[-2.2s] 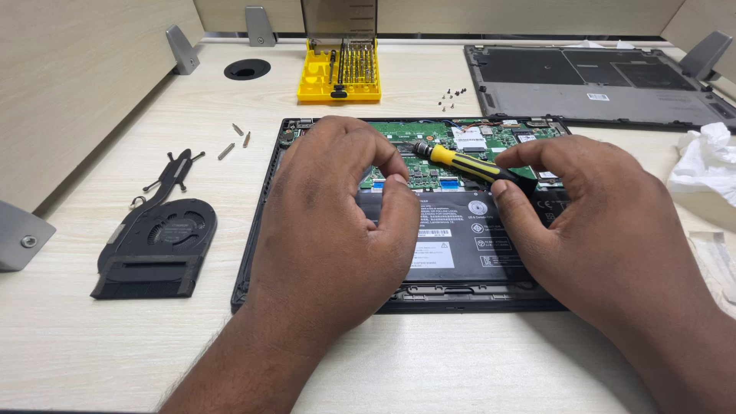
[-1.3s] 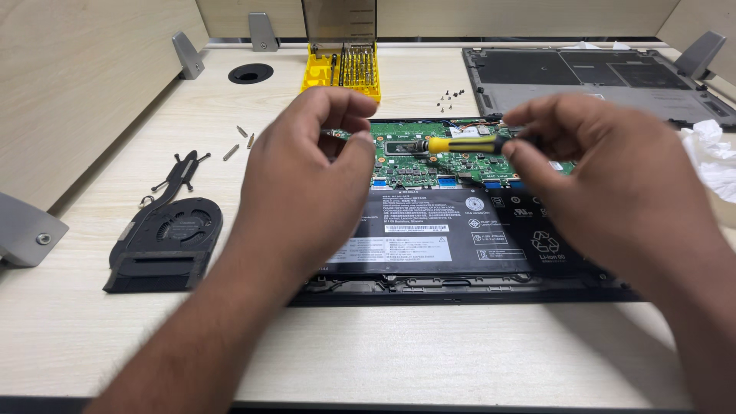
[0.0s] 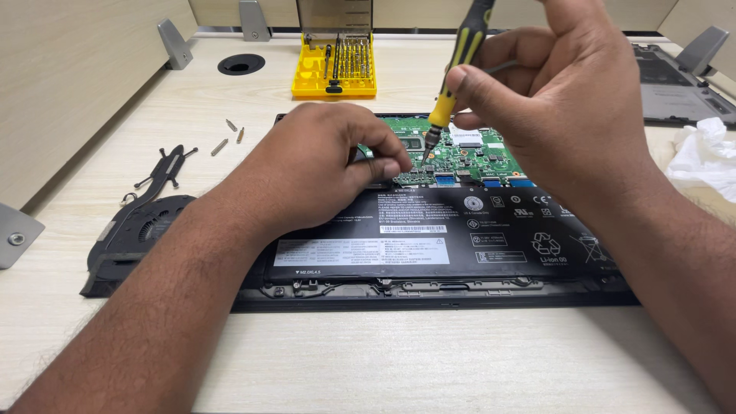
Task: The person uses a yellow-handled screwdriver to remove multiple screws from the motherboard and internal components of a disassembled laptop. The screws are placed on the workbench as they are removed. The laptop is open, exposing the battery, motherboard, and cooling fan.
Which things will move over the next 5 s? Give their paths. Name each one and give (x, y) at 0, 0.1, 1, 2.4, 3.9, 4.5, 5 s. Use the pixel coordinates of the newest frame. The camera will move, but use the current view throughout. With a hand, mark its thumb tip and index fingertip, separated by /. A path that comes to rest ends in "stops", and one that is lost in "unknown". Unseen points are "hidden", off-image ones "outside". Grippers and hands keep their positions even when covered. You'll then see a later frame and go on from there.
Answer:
yellow and black screwdriver: (452, 83) (456, 81) (433, 93) (416, 104) (408, 96) (408, 99) (416, 103)
left hand: (400, 172)/(398, 169) (399, 183)/(401, 172) (389, 172)/(390, 165) (359, 159)/(360, 154) (369, 174)/(381, 161) (362, 169)/(377, 159) (300, 94)/(325, 73)
right hand: (457, 73)/outside (461, 72)/outside (435, 97)/(470, 4) (412, 101)/(449, 30) (414, 82)/(432, 38) (413, 92)/(443, 34) (411, 90)/(449, 29)

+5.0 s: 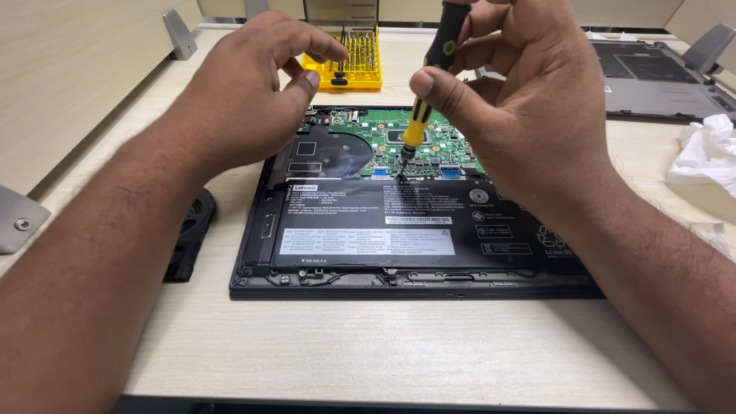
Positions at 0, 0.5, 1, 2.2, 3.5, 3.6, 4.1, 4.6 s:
yellow and black screwdriver: (427, 92) (427, 88) (426, 91) (512, 52) (493, 87) (494, 86) (482, 75) (477, 73)
left hand: (308, 82)/(333, 63) (286, 96)/(307, 83) (366, 146)/(355, 142) (413, 93)/(403, 114) (410, 103)/(389, 139) (403, 119)/(374, 149) (402, 142)/(387, 153) (403, 145)/(390, 150)
right hand: (422, 79)/(461, 17) (435, 74)/(455, 2) (451, 56)/(464, 2) (477, 58)/(501, 55) (444, 98)/(451, 103) (437, 101)/(458, 103) (456, 98)/(464, 92) (464, 91)/(478, 81)

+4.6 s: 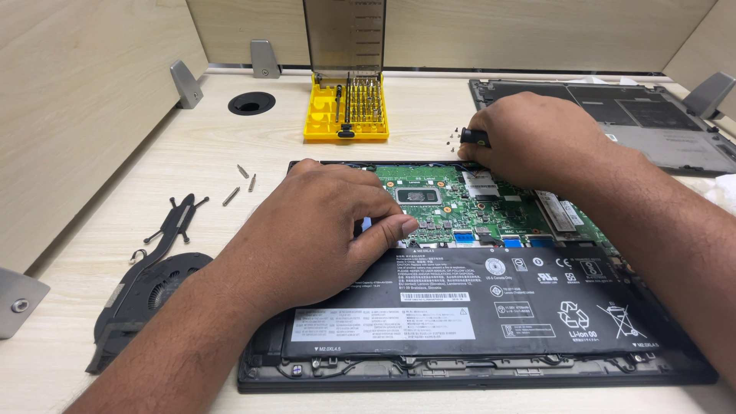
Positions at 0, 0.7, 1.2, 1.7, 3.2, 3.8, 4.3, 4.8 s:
yellow and black screwdriver: (478, 138) (475, 136) (471, 129) (468, 135) (462, 143) (403, 135) (394, 148) (392, 151)
left hand: (408, 230)/(394, 228) (407, 234)/(395, 231) (407, 236)/(396, 230) (406, 233)/(395, 231) (355, 208)/(353, 201) (350, 187)/(366, 174) (360, 184)/(360, 187) (353, 177)/(355, 178)
right hand: (466, 157)/(480, 144) (462, 159)/(479, 145) (467, 148)/(482, 138) (457, 153)/(478, 148) (471, 103)/(457, 115) (393, 139)/(418, 36) (387, 161)/(398, 59) (386, 163)/(397, 63)

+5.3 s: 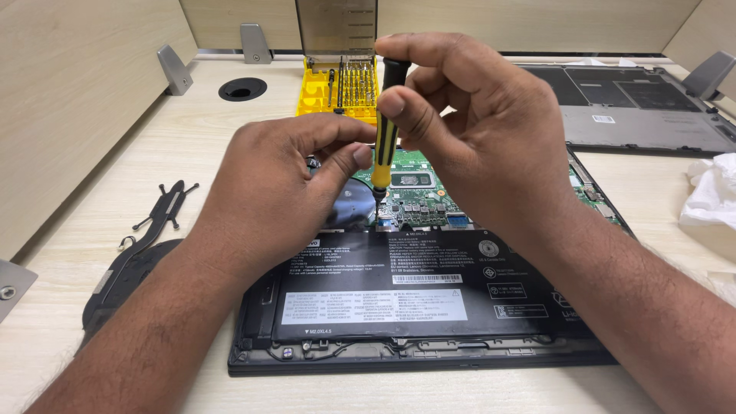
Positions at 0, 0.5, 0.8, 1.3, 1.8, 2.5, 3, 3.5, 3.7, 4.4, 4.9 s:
left hand: (370, 154)/(374, 146) (384, 160)/(387, 155) (383, 163)/(381, 161) (381, 164)/(383, 159) (399, 161)/(377, 156) (392, 139)/(397, 133) (402, 164)/(374, 149) (400, 154)/(389, 143) (410, 168)/(372, 152) (403, 153)/(369, 135) (396, 148)/(383, 126)
right hand: (387, 108)/(386, 55) (379, 100)/(379, 52) (380, 104)/(380, 59) (381, 106)/(377, 60) (386, 104)/(376, 50) (375, 113)/(372, 55) (394, 82)/(380, 61) (394, 75)/(376, 51) (396, 85)/(379, 62) (391, 78)/(378, 53) (397, 82)/(380, 61)

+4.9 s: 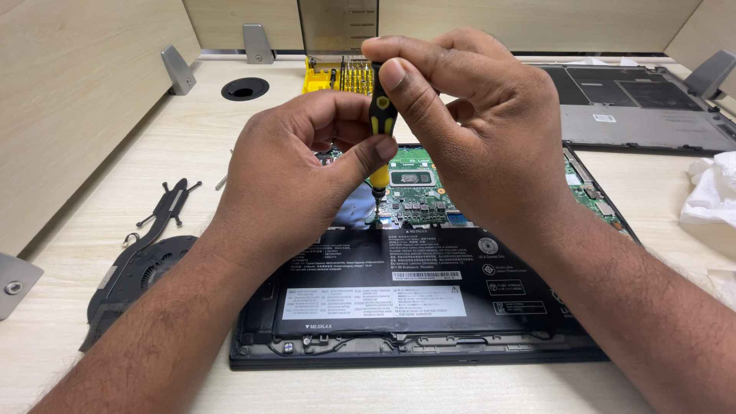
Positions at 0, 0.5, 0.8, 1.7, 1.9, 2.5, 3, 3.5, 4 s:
left hand: (393, 150)/(381, 127) (381, 137)/(385, 114) (388, 153)/(369, 121) (412, 139)/(386, 126) (383, 134)/(387, 125) (381, 129)/(387, 110) (385, 148)/(372, 129) (397, 156)/(371, 149) (389, 127)/(392, 111)

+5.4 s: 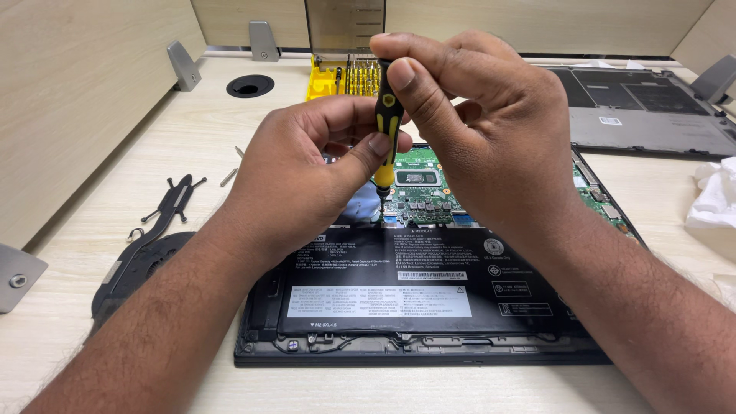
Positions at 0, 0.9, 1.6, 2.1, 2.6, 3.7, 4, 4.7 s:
yellow and black screwdriver: (388, 133) (386, 132) (387, 132) (388, 131) (388, 132) (387, 133) (384, 124) (436, 87)
tiny black screw: (383, 214) (383, 214) (383, 214) (383, 214) (383, 214) (383, 214) (383, 214) (391, 174)
left hand: (400, 141)/(405, 127) (406, 145)/(382, 121) (411, 142)/(382, 109) (382, 118)/(392, 95) (407, 129)/(388, 100) (416, 154)/(379, 150) (397, 160)/(376, 138) (398, 186)/(382, 168)
right hand: (403, 84)/(390, 57) (393, 83)/(377, 52) (397, 78)/(381, 52) (399, 84)/(386, 53) (402, 86)/(388, 56) (393, 79)/(379, 49) (365, 132)/(376, 34) (438, 61)/(477, 6)

